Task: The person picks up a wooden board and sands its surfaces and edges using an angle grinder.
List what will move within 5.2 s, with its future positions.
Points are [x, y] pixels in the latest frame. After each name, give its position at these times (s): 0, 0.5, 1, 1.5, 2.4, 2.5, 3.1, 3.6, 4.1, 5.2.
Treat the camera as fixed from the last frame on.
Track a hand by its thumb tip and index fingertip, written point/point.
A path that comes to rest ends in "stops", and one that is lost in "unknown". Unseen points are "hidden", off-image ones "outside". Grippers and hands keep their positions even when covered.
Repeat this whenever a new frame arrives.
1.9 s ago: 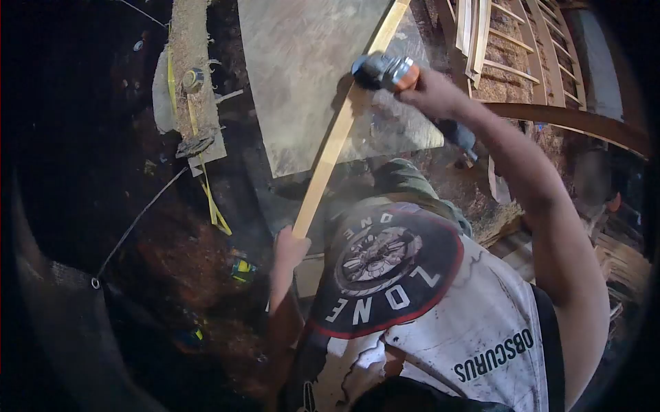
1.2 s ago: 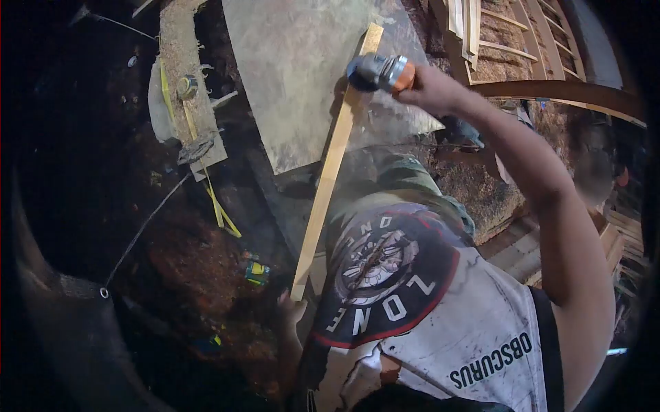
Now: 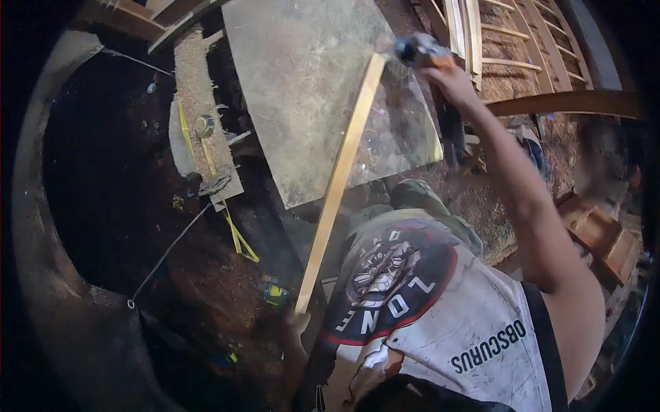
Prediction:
long wooden board: [339, 177] [344, 136] [344, 129] [335, 129] [334, 142] [334, 142] [343, 145] [345, 159] [344, 179] [317, 182]
orange and silver angle grinder: [441, 64] [456, 139] [407, 180] [341, 243] [402, 97] [411, 79] [442, 144] [371, 215] [408, 112] [379, 174]
left hand: [306, 311]/[299, 307] [318, 214]/[304, 214] [305, 200]/[310, 208] [301, 186]/[315, 194] [290, 226]/[300, 235] [287, 229]/[298, 239] [316, 242]/[300, 238] [324, 266]/[314, 258] [325, 300]/[319, 292] [308, 280]/[301, 276]
right hand: [425, 77]/[430, 75] [444, 147]/[442, 146] [398, 192]/[398, 173] [350, 253]/[343, 230] [392, 114]/[395, 102] [399, 94]/[405, 85] [431, 154]/[434, 144] [377, 226]/[379, 206] [405, 133]/[405, 115] [381, 190]/[380, 169]

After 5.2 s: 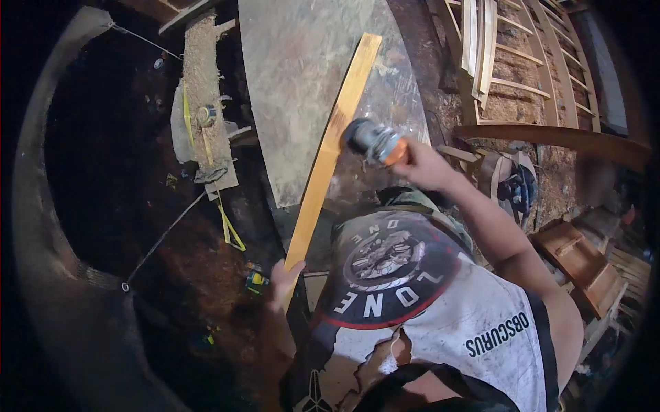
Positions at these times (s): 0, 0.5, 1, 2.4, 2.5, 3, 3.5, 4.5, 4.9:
long wooden board: [325, 163] [334, 177] [329, 187] [325, 173] [322, 180] [329, 185] [338, 177] [334, 187] [336, 179]
orange and silver angle grinder: [395, 151] [380, 143] [415, 72] [401, 105] [412, 87] [399, 108] [362, 197] [369, 158] [397, 94]
left hand: [302, 264]/[295, 260] [305, 279]/[294, 280] [302, 281]/[294, 280] [286, 275]/[282, 278] [285, 276]/[281, 280] [301, 260]/[294, 267] [321, 265]/[307, 263] [314, 270]/[299, 268] [312, 270]/[297, 269]
right hand: [396, 167]/[396, 147] [381, 160]/[383, 142] [406, 83]/[405, 71] [398, 126]/[397, 109] [403, 104]/[405, 89] [390, 125]/[394, 112] [370, 204]/[370, 183] [370, 172]/[370, 154] [394, 112]/[392, 99]

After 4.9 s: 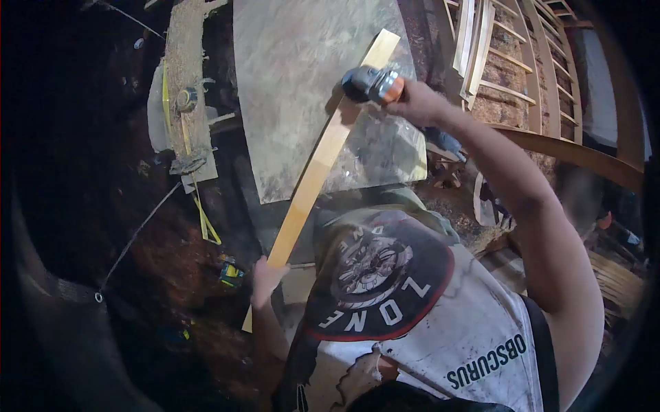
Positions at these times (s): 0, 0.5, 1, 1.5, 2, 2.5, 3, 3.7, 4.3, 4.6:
long wooden board: [318, 171] [307, 169] [307, 172] [333, 147] [334, 159] [323, 161] [323, 151] [334, 142] [343, 140] [347, 141]
orange and silver angle grinder: [394, 91] [422, 60] [402, 75] [394, 104] [366, 162] [436, 68] [433, 47] [372, 149] [389, 105] [424, 58]
left hand: [288, 267]/[273, 263] [275, 266]/[261, 259] [280, 264]/[269, 256] [321, 215]/[305, 208] [300, 274]/[285, 267] [278, 299]/[266, 289] [277, 280]/[265, 272] [319, 235]/[302, 225] [300, 267]/[290, 263] [304, 273]/[290, 268]
right hand: [388, 110]/[387, 95] [410, 70]/[413, 62] [394, 91]/[395, 82] [383, 121]/[384, 112] [370, 175]/[373, 155] [421, 75]/[425, 68] [417, 53]/[424, 53] [368, 167]/[368, 152] [382, 125]/[379, 111] [405, 66]/[411, 62]

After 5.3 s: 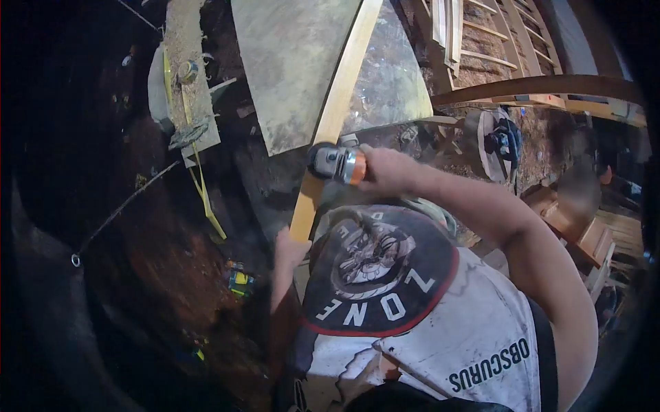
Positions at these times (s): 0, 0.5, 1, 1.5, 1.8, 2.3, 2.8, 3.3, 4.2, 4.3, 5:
long wooden board: [331, 124] [337, 101] [349, 77] [365, 74] [352, 91] [372, 64] [366, 68] [372, 69] [361, 70] [361, 72] [369, 64]
orange and silver angle grinder: [357, 168] [404, 46] outside [460, 24] [417, 70] [376, 144] [414, 85] [391, 119] [435, 31] [431, 45] [374, 137]
left hand: [306, 241]/[296, 235] [299, 248]/[286, 243] [300, 237]/[286, 231] [297, 231]/[283, 223] [301, 193]/[294, 193] [274, 168]/[307, 158] [303, 163]/[309, 162] [305, 160]/[315, 154] [280, 174]/[292, 166] [279, 173]/[293, 165] [267, 151]/[303, 140]
right hand: [362, 181]/[367, 161] [394, 63]/[395, 54] outside [445, 35]/[449, 28] [403, 88]/[403, 68] [378, 162]/[376, 137] [400, 101]/[400, 92] [386, 142]/[387, 119] [421, 38]/[427, 41] [418, 56]/[423, 55] [368, 156]/[366, 137]

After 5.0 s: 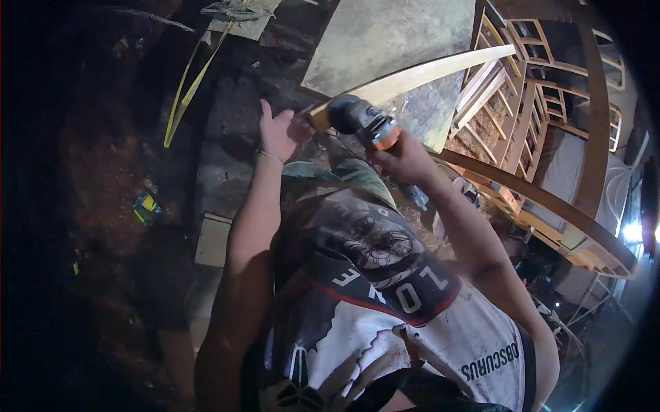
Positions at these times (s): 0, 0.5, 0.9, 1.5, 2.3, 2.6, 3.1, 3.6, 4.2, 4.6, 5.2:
long wooden board: [410, 78] [409, 78] [411, 78] [413, 78] [424, 75] [355, 86] [319, 107] [337, 105] [310, 105] [348, 89] [323, 100]
orange and silver angle grinder: [387, 138] [362, 129] [401, 123] [373, 134] [498, 89] [496, 124] [390, 96] [193, 195] [370, 95] [471, 68] [427, 114]
left hand: [260, 100]/[302, 108] [258, 97]/[299, 107] [254, 98]/[307, 106] [256, 99]/[299, 110] [320, 151]/[294, 140] [204, 177]/[189, 173] [190, 201]/[191, 190] [182, 203]/[179, 177] [181, 195]/[180, 174] [166, 195]/[168, 168] [171, 180]/[175, 183]
right hand: [374, 152]/[376, 135] [352, 150]/[358, 129] [386, 138]/[388, 125] [369, 151]/[376, 136] [490, 86]/[488, 90] [491, 121]/[486, 123] [388, 111]/[379, 97] [210, 221]/[212, 176] [366, 119]/[363, 95] [461, 72]/[462, 75] [421, 127]/[423, 111]

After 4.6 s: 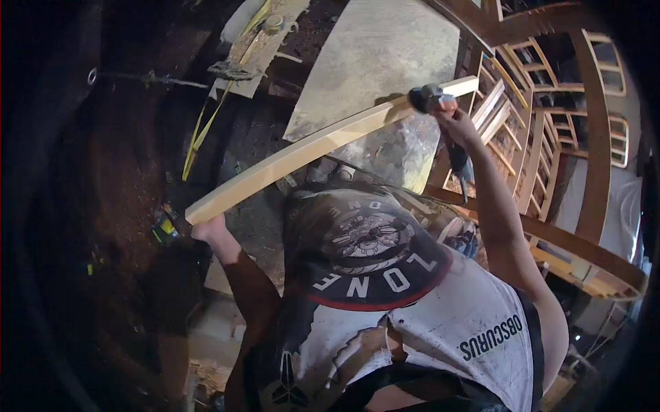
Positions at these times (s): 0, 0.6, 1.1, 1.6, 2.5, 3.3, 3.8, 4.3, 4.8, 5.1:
long wooden board: [335, 136] [316, 144] [301, 154] [300, 151] [334, 103] [356, 95] [345, 104] [317, 98] [356, 85] [346, 88]
orange and silver angle grinder: [445, 109] [398, 157] [378, 163] [471, 121] [457, 164] [431, 185] [438, 188] [440, 159] [441, 165] [449, 192]
left hand: [178, 217]/[181, 196] [184, 206]/[186, 208] [166, 214]/[172, 206] [176, 199]/[180, 197] [258, 150]/[258, 154] [291, 152]/[285, 138] [257, 185]/[242, 175] [280, 127]/[268, 119] [256, 154]/[246, 137] [232, 171]/[227, 160]
right hand: [436, 114]/[439, 116] [391, 170]/[396, 155] [378, 178]/[381, 160] [462, 121]/[464, 120] [448, 162]/[444, 164] [426, 184]/[424, 182] [432, 185]/[432, 181] [438, 153]/[435, 147] [434, 162]/[430, 159] [444, 187]/[442, 184]

